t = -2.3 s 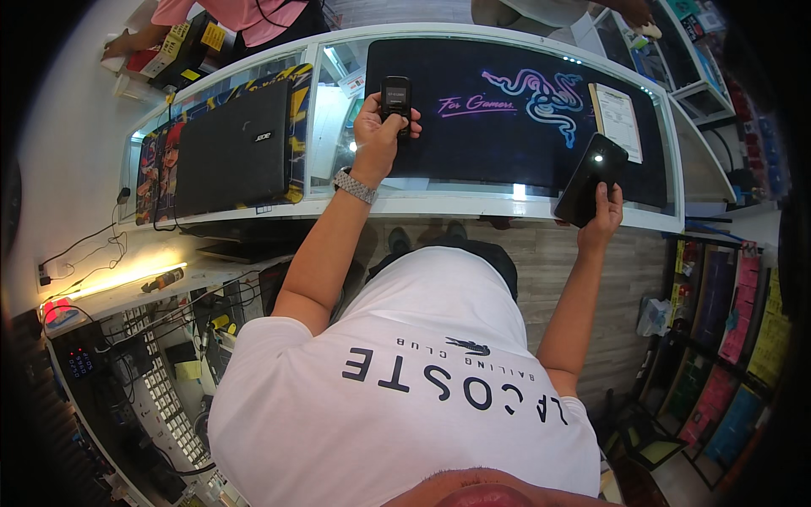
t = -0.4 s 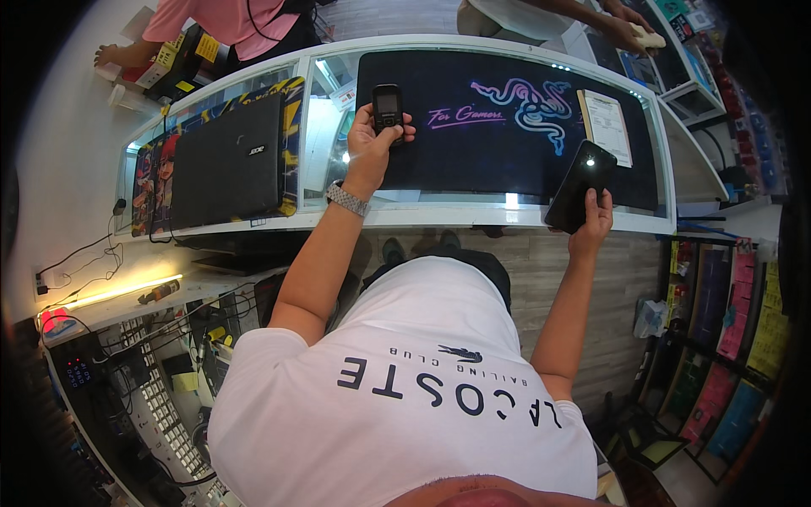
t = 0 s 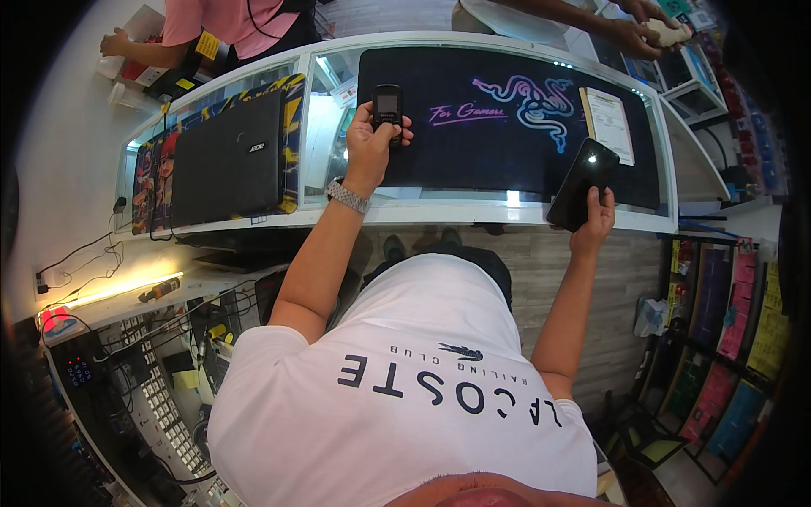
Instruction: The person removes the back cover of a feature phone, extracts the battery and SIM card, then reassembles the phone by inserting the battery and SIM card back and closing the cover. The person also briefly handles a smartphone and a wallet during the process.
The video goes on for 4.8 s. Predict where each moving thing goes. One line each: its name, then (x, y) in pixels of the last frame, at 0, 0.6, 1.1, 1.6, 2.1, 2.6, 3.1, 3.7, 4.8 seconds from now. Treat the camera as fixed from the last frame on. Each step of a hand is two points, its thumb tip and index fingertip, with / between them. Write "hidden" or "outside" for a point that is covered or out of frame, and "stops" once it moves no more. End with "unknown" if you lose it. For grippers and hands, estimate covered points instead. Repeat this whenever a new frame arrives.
black feature phone: (388, 112) (388, 109) (389, 111) (388, 109) (372, 116) (408, 137) (430, 146) (430, 147) (425, 152)
black smartphone: (583, 185) (582, 185) (583, 186) (570, 177) (528, 155) stops
left hand: (395, 126)/(390, 107) (397, 122)/(392, 102) (398, 124)/(391, 105) (399, 121)/(389, 103) (363, 108)/(385, 104) (397, 124)/(395, 99) (434, 149)/(419, 116) (452, 165)/(422, 118) (445, 164)/(416, 126)
right hand: (593, 189)/(592, 182) (593, 188)/(593, 182) (594, 189)/(592, 182) (582, 172)/(583, 170) (534, 143)/(554, 141) (454, 163)/(453, 142) (456, 177)/(450, 125) (456, 180)/(452, 134) (446, 178)/(448, 152)

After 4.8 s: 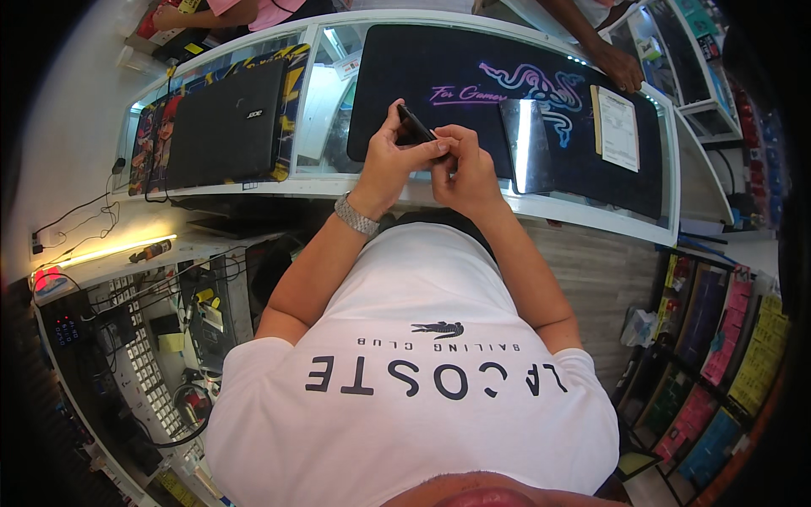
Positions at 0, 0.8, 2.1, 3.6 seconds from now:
black feature phone: (421, 131) (419, 129) (437, 139) (422, 135)
left hand: (439, 144)/(416, 104) (430, 141)/(407, 95) (425, 145)/(448, 128) (439, 157)/(414, 101)

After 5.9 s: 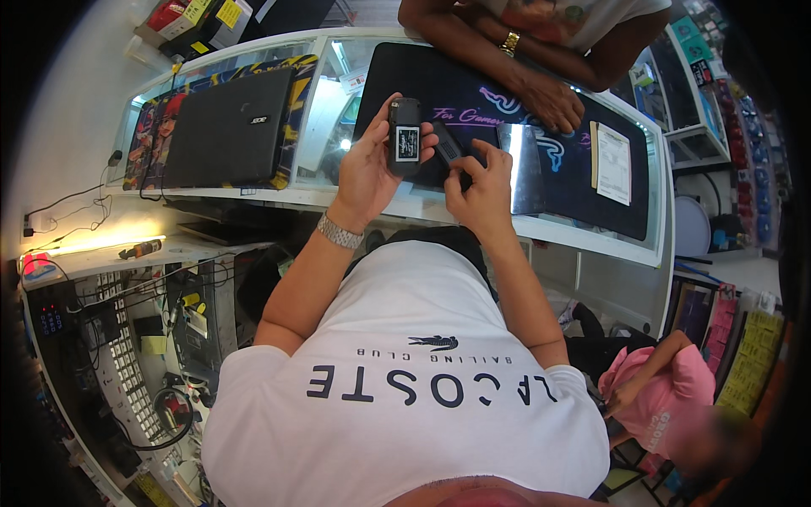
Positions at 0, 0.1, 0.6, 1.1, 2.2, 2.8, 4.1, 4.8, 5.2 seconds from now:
black feature phone: (405, 136) (409, 135) (416, 140) (411, 141) (398, 133) (357, 172) (299, 279) hidden hidden
phone battery: (407, 143) (412, 143) (421, 147) (462, 135) (465, 139) (417, 167) hidden (403, 175) hidden
left hand: (383, 122)/(400, 98) (391, 123)/(404, 97) (404, 130)/(412, 105) (395, 129)/(409, 105) (414, 153)/(396, 107) (374, 183)/(349, 152) (303, 272)/(303, 279) (289, 274)/(286, 279) (287, 284)/(280, 281)
right hand: (458, 173)/(458, 162) (452, 169)/(453, 157) (430, 176)/(428, 168) (457, 147)/(473, 129) (469, 149)/(476, 130) (417, 172)/(423, 155) (387, 156)/(388, 173) (390, 138)/(396, 158) (389, 157)/(395, 159)

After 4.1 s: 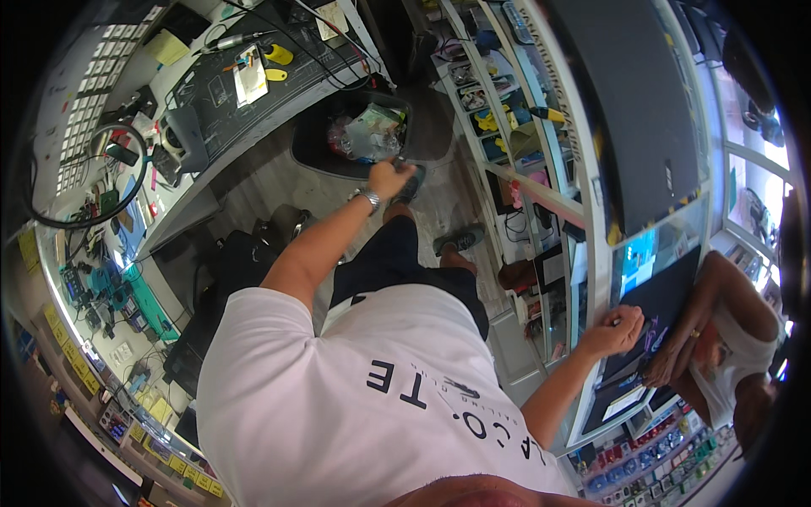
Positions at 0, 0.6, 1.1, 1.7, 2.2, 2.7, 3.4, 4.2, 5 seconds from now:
black feature phone: (399, 166) hidden hidden (371, 153) (367, 146) (353, 147) (316, 125) (634, 347) (654, 299)
phone battery: hidden (626, 342) hidden hidden hidden hidden hidden hidden (628, 364)
small white SIM card: hidden hidden hidden hidden hidden hidden (448, 143) (621, 365) (640, 320)
green SIM holder card: (375, 124) (375, 124) (382, 116) (392, 108) (378, 122) (367, 118) (349, 167) hidden hidden
left hand: (413, 170)/(401, 168) (364, 119)/(356, 117) (367, 139)/(364, 127) (360, 142)/(366, 126) (376, 149)/(370, 124) (366, 146)/(355, 124) (331, 134)/(319, 120) (623, 367)/(627, 357) (644, 322)/(648, 306)
right hand: (634, 311)/(621, 316) (653, 330)/(640, 338) (635, 318)/(633, 322) (393, 163)/(396, 146) (385, 156)/(389, 143) (382, 138)/(377, 137) (456, 141)/(453, 137) (619, 366)/(620, 358) (637, 349)/(640, 352)

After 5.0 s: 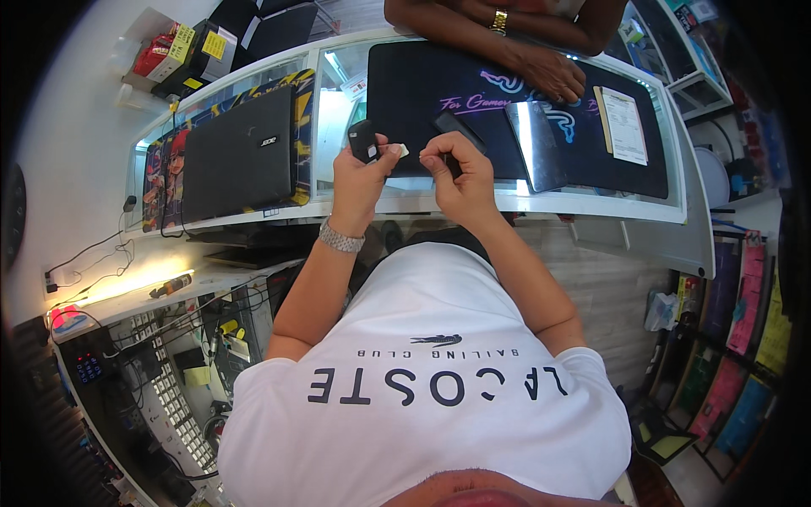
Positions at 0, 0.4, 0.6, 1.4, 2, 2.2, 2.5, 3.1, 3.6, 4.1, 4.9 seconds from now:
black feature phone: (364, 143) (360, 140) (368, 147) (375, 151) (383, 150) (387, 151) (386, 153) (391, 153) (392, 153) (390, 149) (375, 141)
phone battery: (452, 165) (437, 155) (436, 158) (441, 160) (424, 180) (427, 179) (428, 180) hidden hidden hidden hidden
small white SIM card: (400, 151) (408, 153) (402, 147) (409, 154) (388, 173) (390, 172) (387, 172) (392, 173) (396, 174) (392, 170) (403, 158)
left hand: (397, 148)/(386, 141) (389, 150)/(376, 127) (390, 148)/(384, 128) (386, 147)/(385, 130) (377, 168)/(386, 130) (384, 175)/(391, 133) (379, 174)/(389, 133) (383, 186)/(396, 133) (393, 179)/(397, 134) (387, 177)/(396, 131) (401, 171)/(400, 154)
right hand: (427, 157)/(428, 153) (410, 146)/(412, 140) (406, 149)/(408, 144) (413, 151)/(415, 146) (395, 179)/(394, 173) (398, 181)/(397, 174) (418, 174)/(408, 159) (403, 183)/(401, 177) (406, 186)/(406, 181) (408, 181)/(402, 172) (411, 163)/(410, 157)

